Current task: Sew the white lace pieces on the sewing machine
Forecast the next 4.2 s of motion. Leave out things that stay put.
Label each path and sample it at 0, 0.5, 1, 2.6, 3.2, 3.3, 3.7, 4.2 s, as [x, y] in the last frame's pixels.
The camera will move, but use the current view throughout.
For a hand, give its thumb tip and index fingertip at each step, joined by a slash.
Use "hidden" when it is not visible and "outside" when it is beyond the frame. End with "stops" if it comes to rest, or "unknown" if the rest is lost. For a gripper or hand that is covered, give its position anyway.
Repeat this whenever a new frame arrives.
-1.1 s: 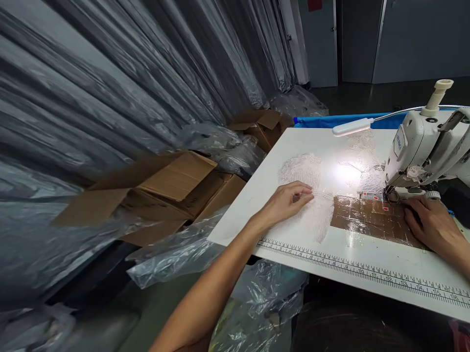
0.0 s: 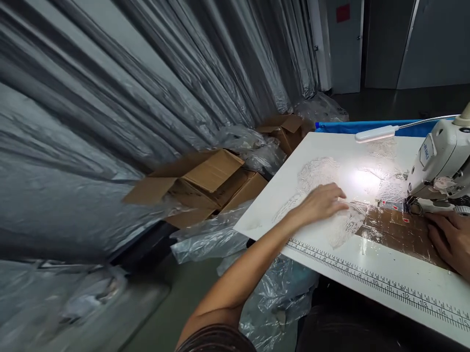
white lace piece: [345, 222] [347, 221] [386, 251] [384, 228] [387, 232] [387, 229] [397, 232] [393, 223]
white lace piece: [292, 209] [308, 214] hidden [298, 209] [296, 215] [301, 214] [308, 205] [308, 205]
left hand: [345, 202]/[342, 201] [304, 208]/[293, 213] [366, 217]/[368, 214] [294, 184]/[292, 181] [290, 194]/[288, 197] [292, 191]/[290, 190] [391, 221]/[398, 220] [396, 221]/[402, 212]

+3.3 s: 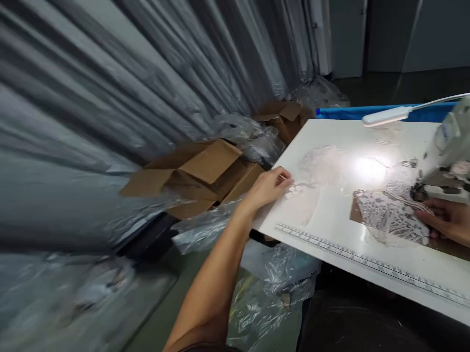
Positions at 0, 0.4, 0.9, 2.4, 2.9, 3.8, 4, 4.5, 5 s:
white lace piece: [389, 216] [399, 219] [396, 211] [391, 207] [392, 207] [395, 210] [393, 196] [394, 190] [395, 190]
left hand: [291, 180]/[289, 179] [394, 208]/[401, 208] [398, 208]/[405, 200] [405, 211]/[407, 214] [404, 215]/[408, 215] [403, 210]/[405, 203] [402, 205]/[406, 200] [403, 201]/[409, 196] [402, 202]/[410, 197]
right hand: [409, 208]/[412, 215] [416, 207]/[425, 216] [414, 210]/[415, 210] [422, 211]/[406, 198] [419, 221]/[403, 215] [418, 222]/[402, 215] [416, 218]/[403, 211] stops

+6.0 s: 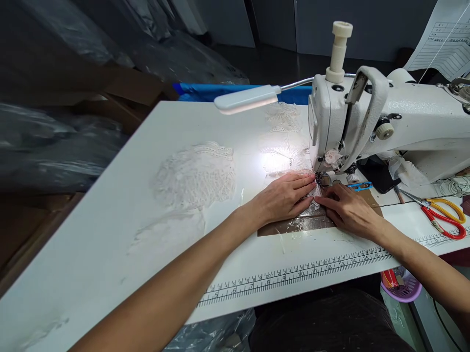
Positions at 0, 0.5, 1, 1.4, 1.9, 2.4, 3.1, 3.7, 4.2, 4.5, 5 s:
white lace piece: [301, 178] [299, 177] [298, 176] [296, 174] [294, 173] [303, 181] [295, 170] [299, 173] [298, 170] [297, 172] [293, 165]
blue thread snips: [358, 186] [358, 186] [358, 186] [358, 186] [358, 186] [358, 186] [358, 186] [358, 186] [356, 187] [355, 188] [344, 204]
left hand: [311, 197]/[320, 186] [312, 196]/[317, 188] [310, 194]/[317, 189] [313, 189]/[316, 183] [315, 186]/[315, 179] [310, 178]/[309, 178] [315, 185]/[314, 189] [316, 192]/[317, 195] [315, 198]/[316, 198] [307, 194]/[317, 201] [316, 190]/[312, 179]
right hand: [326, 204]/[315, 202] [326, 203]/[313, 202] [327, 202]/[313, 199] [328, 200]/[312, 195] [327, 196]/[316, 191] [338, 189]/[331, 193] [335, 190]/[325, 191] [333, 191]/[318, 189] [340, 187]/[325, 186] [352, 190]/[347, 186] [339, 206]/[339, 204]

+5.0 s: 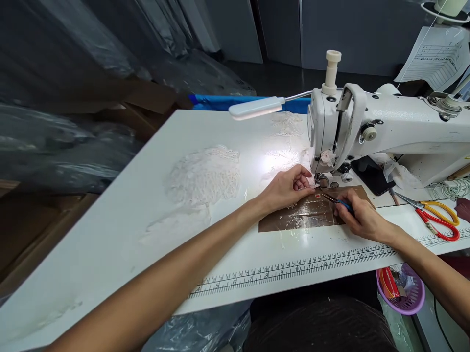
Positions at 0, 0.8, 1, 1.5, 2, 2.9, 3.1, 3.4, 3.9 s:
white lace piece: [294, 167] [286, 168] [285, 167] [283, 168] [294, 166] stops
blue thread snips: [339, 202] [319, 184] [317, 183] [315, 184] [326, 191] hidden hidden hidden [363, 192]
left hand: [314, 191]/[311, 180] [311, 185]/[309, 171] [311, 184]/[309, 168] [308, 183]/[307, 164] [311, 187]/[310, 181] [313, 186]/[313, 190] stops
right hand: [335, 206]/[336, 204] [317, 186]/[324, 184] [315, 184]/[322, 183] [314, 185]/[321, 183] [324, 192]/[326, 195] [331, 187]/[329, 192] [331, 188]/[329, 192] [332, 188]/[330, 193] [327, 194]/[316, 193]

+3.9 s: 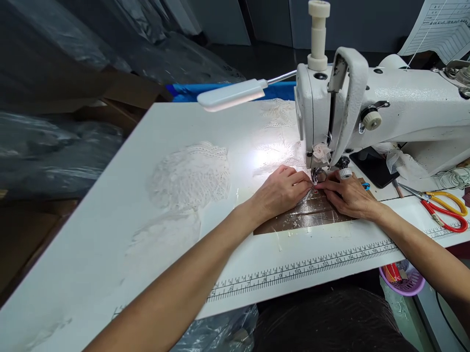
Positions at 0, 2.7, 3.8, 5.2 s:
white lace piece: [164, 240] [164, 240] [192, 232] [294, 211]
right hand: [325, 190]/[314, 188] [334, 185]/[329, 183] [329, 193]/[326, 188] [344, 180]/[339, 178]

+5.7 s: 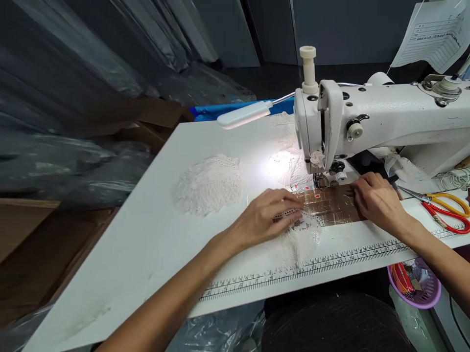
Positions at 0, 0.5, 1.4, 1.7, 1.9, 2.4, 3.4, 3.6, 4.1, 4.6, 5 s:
white lace piece: [297, 238] [297, 243] [292, 200] [301, 199] [303, 198] [301, 195] [299, 194] [300, 194] [303, 196] stops
blue thread snips: [354, 186] [373, 196] stops
left hand: [302, 218]/[304, 213] [307, 216]/[296, 221] [311, 178]/[301, 184] [303, 203]/[304, 199] [302, 210]/[304, 214] [304, 205]/[306, 206] [305, 204]/[307, 205] [307, 207]/[309, 208] stops
right hand: [356, 192]/[351, 191] [306, 222]/[312, 222] [313, 207]/[306, 201] [322, 198]/[306, 182] [323, 198]/[309, 187] [331, 189]/[319, 190] [323, 197]/[309, 195] [319, 198]/[307, 194] [329, 192]/[315, 191] [326, 203]/[311, 202] [330, 197]/[315, 192]

